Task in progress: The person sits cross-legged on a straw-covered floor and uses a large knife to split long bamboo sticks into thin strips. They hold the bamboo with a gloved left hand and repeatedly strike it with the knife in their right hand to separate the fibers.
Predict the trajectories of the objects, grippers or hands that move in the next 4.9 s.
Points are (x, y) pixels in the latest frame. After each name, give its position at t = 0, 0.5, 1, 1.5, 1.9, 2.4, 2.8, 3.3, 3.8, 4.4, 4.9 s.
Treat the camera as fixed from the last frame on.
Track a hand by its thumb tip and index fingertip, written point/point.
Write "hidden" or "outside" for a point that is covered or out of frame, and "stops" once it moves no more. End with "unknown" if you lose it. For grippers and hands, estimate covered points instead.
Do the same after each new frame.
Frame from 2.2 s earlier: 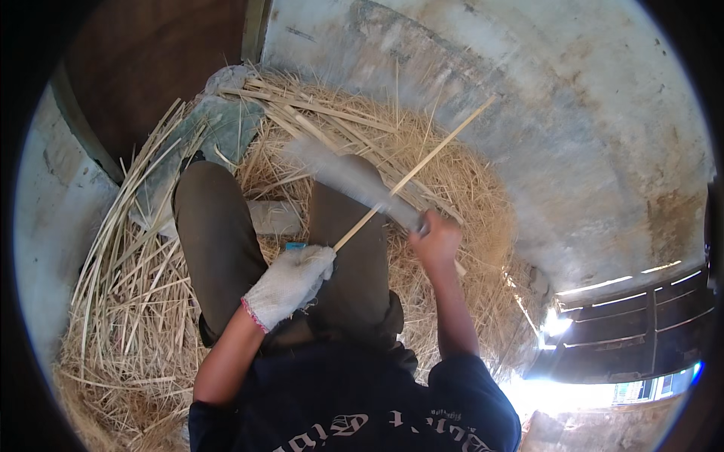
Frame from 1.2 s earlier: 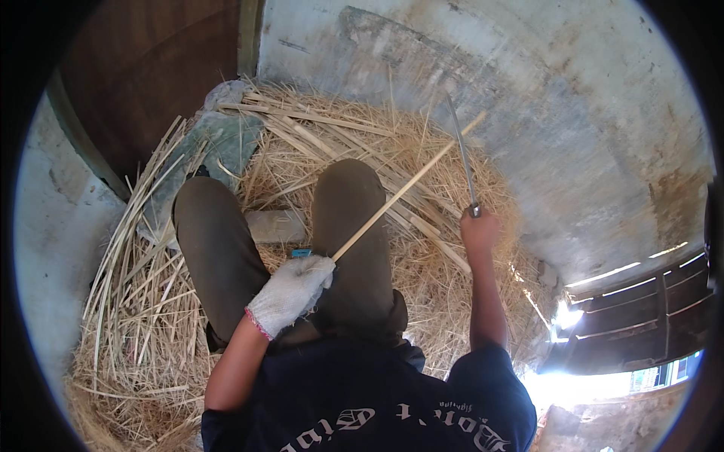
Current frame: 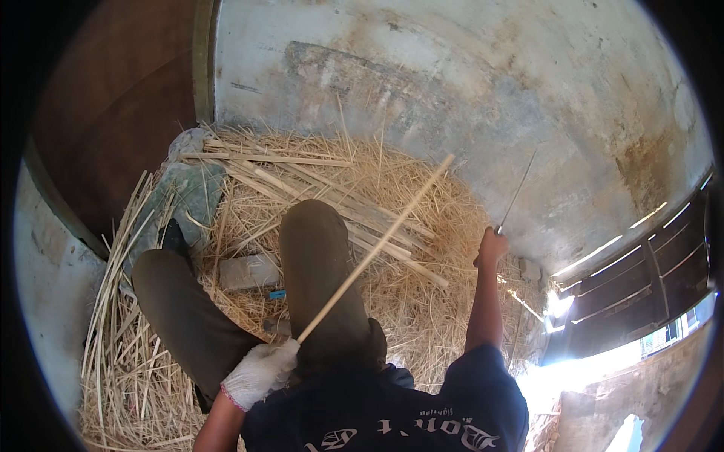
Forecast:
large machete knife: (512, 201) (339, 252) (328, 259) (320, 307) (336, 264) (341, 259) (349, 204) (446, 201) (348, 254) (338, 247) (329, 280)
long thin bamboo strip: (368, 259) (332, 255) (328, 268) (332, 251) (336, 253) (335, 244) (333, 249) (346, 262) (344, 258) (335, 252) (337, 256)
left hand: (296, 342)/(289, 365) (288, 326)/(296, 340) (293, 325)/(306, 339) (297, 332)/(304, 343) (297, 335)/(305, 346) (295, 336)/(302, 345) (295, 336)/(302, 347) (303, 348)/(309, 357) (295, 339)/(294, 336) stops
right hand: (488, 228)/(486, 234) (390, 285)/(395, 286) (384, 291)/(390, 292) (382, 296)/(387, 292) (388, 276)/(393, 270) (391, 250)/(399, 247) (382, 233)/(386, 231) (426, 237)/(425, 247) (388, 281)/(393, 277) (376, 279)/(383, 280) (386, 264)/(394, 260)

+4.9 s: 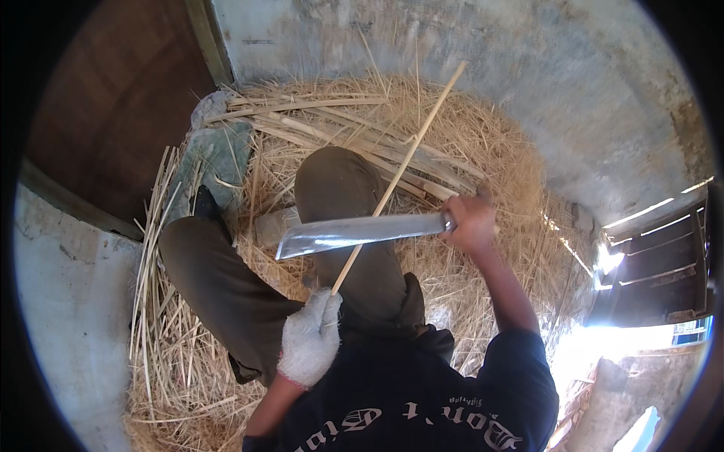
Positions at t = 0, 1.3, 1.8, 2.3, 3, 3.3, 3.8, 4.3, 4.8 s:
large machete knife: (379, 228) (398, 227) (508, 167) (491, 154) (454, 111) (318, 66) (195, 129) (198, 133) (208, 83)
long thin bamboo strip: (382, 203) (357, 268) (310, 267) (302, 279) (331, 230) (224, 163) (224, 172) (233, 210) (258, 225)
left hand: (336, 299)/(335, 297) (300, 329)/(286, 342) (238, 353)/(233, 363) (212, 368)/(210, 372) (328, 241)/(324, 217) (231, 140)/(249, 152) (227, 145)/(228, 142) (232, 144)/(243, 152) (253, 153)/(264, 157)
right hand: (443, 209)/(452, 205) (466, 236)/(468, 232) (496, 209)/(498, 212) (432, 185)/(423, 183) (400, 152)/(402, 171) (286, 74)/(308, 88) (274, 115)/(280, 112) (275, 122)/(282, 119) (286, 101)/(293, 94)

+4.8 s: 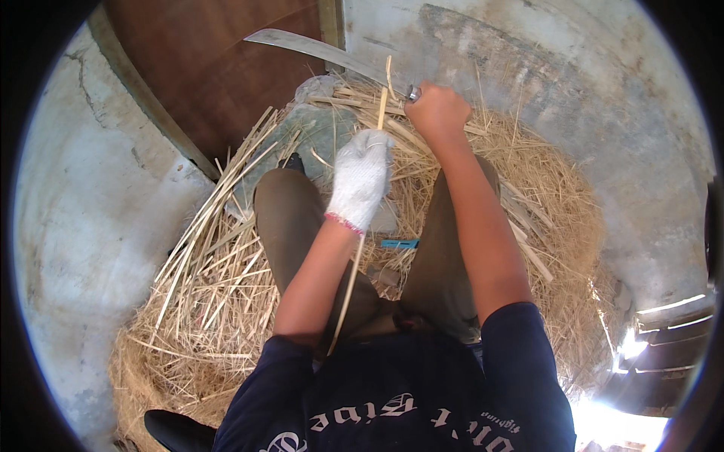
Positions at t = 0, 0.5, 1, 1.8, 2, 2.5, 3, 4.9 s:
large machete knife: (348, 62) (340, 102) (501, 62) (312, 133) (312, 127) (431, 50) (301, 140) (384, 26)
long thin bamboo strip: (368, 198) (358, 199) (385, 222) (344, 197) (344, 203) (360, 211) (325, 202) (353, 201)
left hand: (386, 135)/(393, 142) (376, 139)/(383, 148) (402, 192)/(407, 203) (349, 145)/(358, 159) (349, 145)/(356, 158) (362, 184)/(374, 194) (333, 161)/(343, 172) (359, 171)/(366, 188)
right hand: (413, 104)/(420, 100) (407, 113)/(414, 111) (482, 93)/(483, 101) (390, 134)/(393, 129) (383, 125)/(388, 121) (424, 85)/(427, 91) (373, 145)/(374, 140) (421, 81)/(425, 83)

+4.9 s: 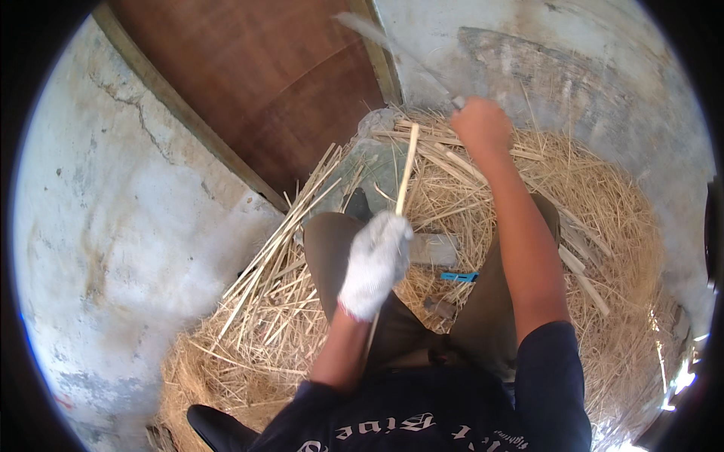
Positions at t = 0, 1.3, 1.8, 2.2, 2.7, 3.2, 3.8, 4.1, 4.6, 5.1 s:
large machete knife: (413, 63) (325, 203) (317, 225) (314, 204) (441, 110) (431, 83) (448, 70) (430, 78) (431, 67) (435, 82)
long thin bamboo strip: (391, 243) (344, 263) (333, 258) (336, 256) (364, 266) (366, 226) (388, 205) (383, 219) (395, 202) (396, 206)
left hand: (396, 214)/(404, 230) (339, 229)/(349, 245) (328, 236)/(339, 247) (330, 230)/(339, 245) (361, 254)/(371, 271) (374, 201)/(382, 211) (403, 176)/(397, 178) (390, 123)/(376, 116) (424, 89)/(417, 89) (359, 92)/(379, 97)
right hand: (458, 115)/(463, 116) (388, 171)/(391, 170) (374, 184)/(383, 186) (377, 177)/(386, 179) (427, 119)/(436, 128) (389, 129)/(389, 133) (399, 116)/(398, 130) (395, 139)/(389, 144) (400, 155)/(400, 161) (399, 156)/(404, 175)

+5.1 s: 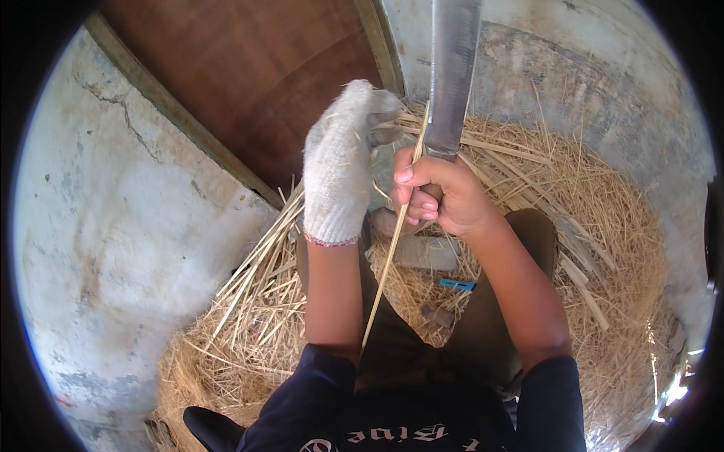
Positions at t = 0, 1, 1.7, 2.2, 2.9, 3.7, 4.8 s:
large machete knife: (450, 85) (459, 110) (460, 118) (457, 117) (458, 112) (456, 110) (470, 66)
left hand: (357, 93)/(381, 99) (406, 152)/(392, 112) (405, 153)/(382, 110) (405, 145)/(389, 110) (401, 139)/(393, 116) (414, 131)/(409, 118) (396, 148)/(393, 136)
right hand: (403, 173)/(407, 194) (408, 183)/(410, 205) (408, 185)/(405, 199) (408, 185)/(404, 198) (406, 188)/(406, 204) (404, 192)/(402, 202) (428, 152)/(424, 163)

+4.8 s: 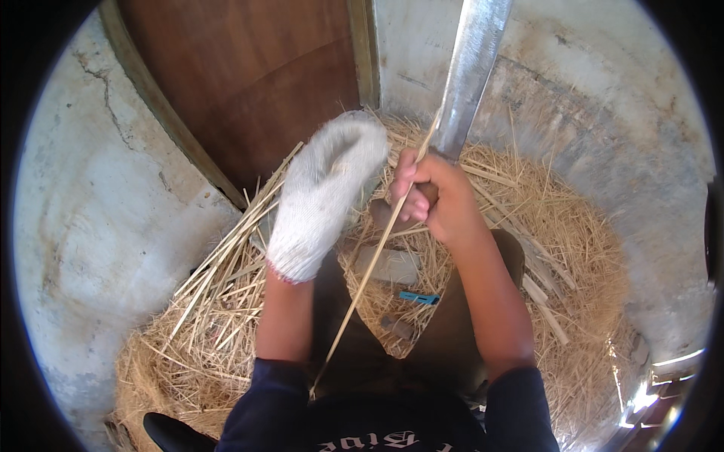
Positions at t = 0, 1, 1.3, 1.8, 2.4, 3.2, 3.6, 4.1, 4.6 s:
large machete knife: (465, 90) (368, 46) (338, 122) (428, 106) (523, 133) (491, 149) (434, 188) (462, 151) (453, 156)
long thin bamboo strip: (379, 249) (324, 123) (349, 112) (393, 171) (413, 194) (407, 216) (381, 227) (387, 214) (393, 210)
left hand: (383, 161)/(379, 148) (328, 183)/(336, 194) (354, 171)/(358, 190) (376, 228)/(372, 253) (386, 263)/(377, 287) (393, 255)/(396, 277) (382, 247)/(383, 263) (382, 255)/(382, 272) (384, 260)/(377, 275)
right hand: (411, 168)/(406, 178) (417, 118)/(425, 119) (414, 134)/(420, 128) (488, 136)/(493, 133) (537, 173)/(541, 171) (529, 185)/(534, 178) (499, 189)/(505, 189) (510, 179)/(516, 181) (508, 178)/(515, 182)

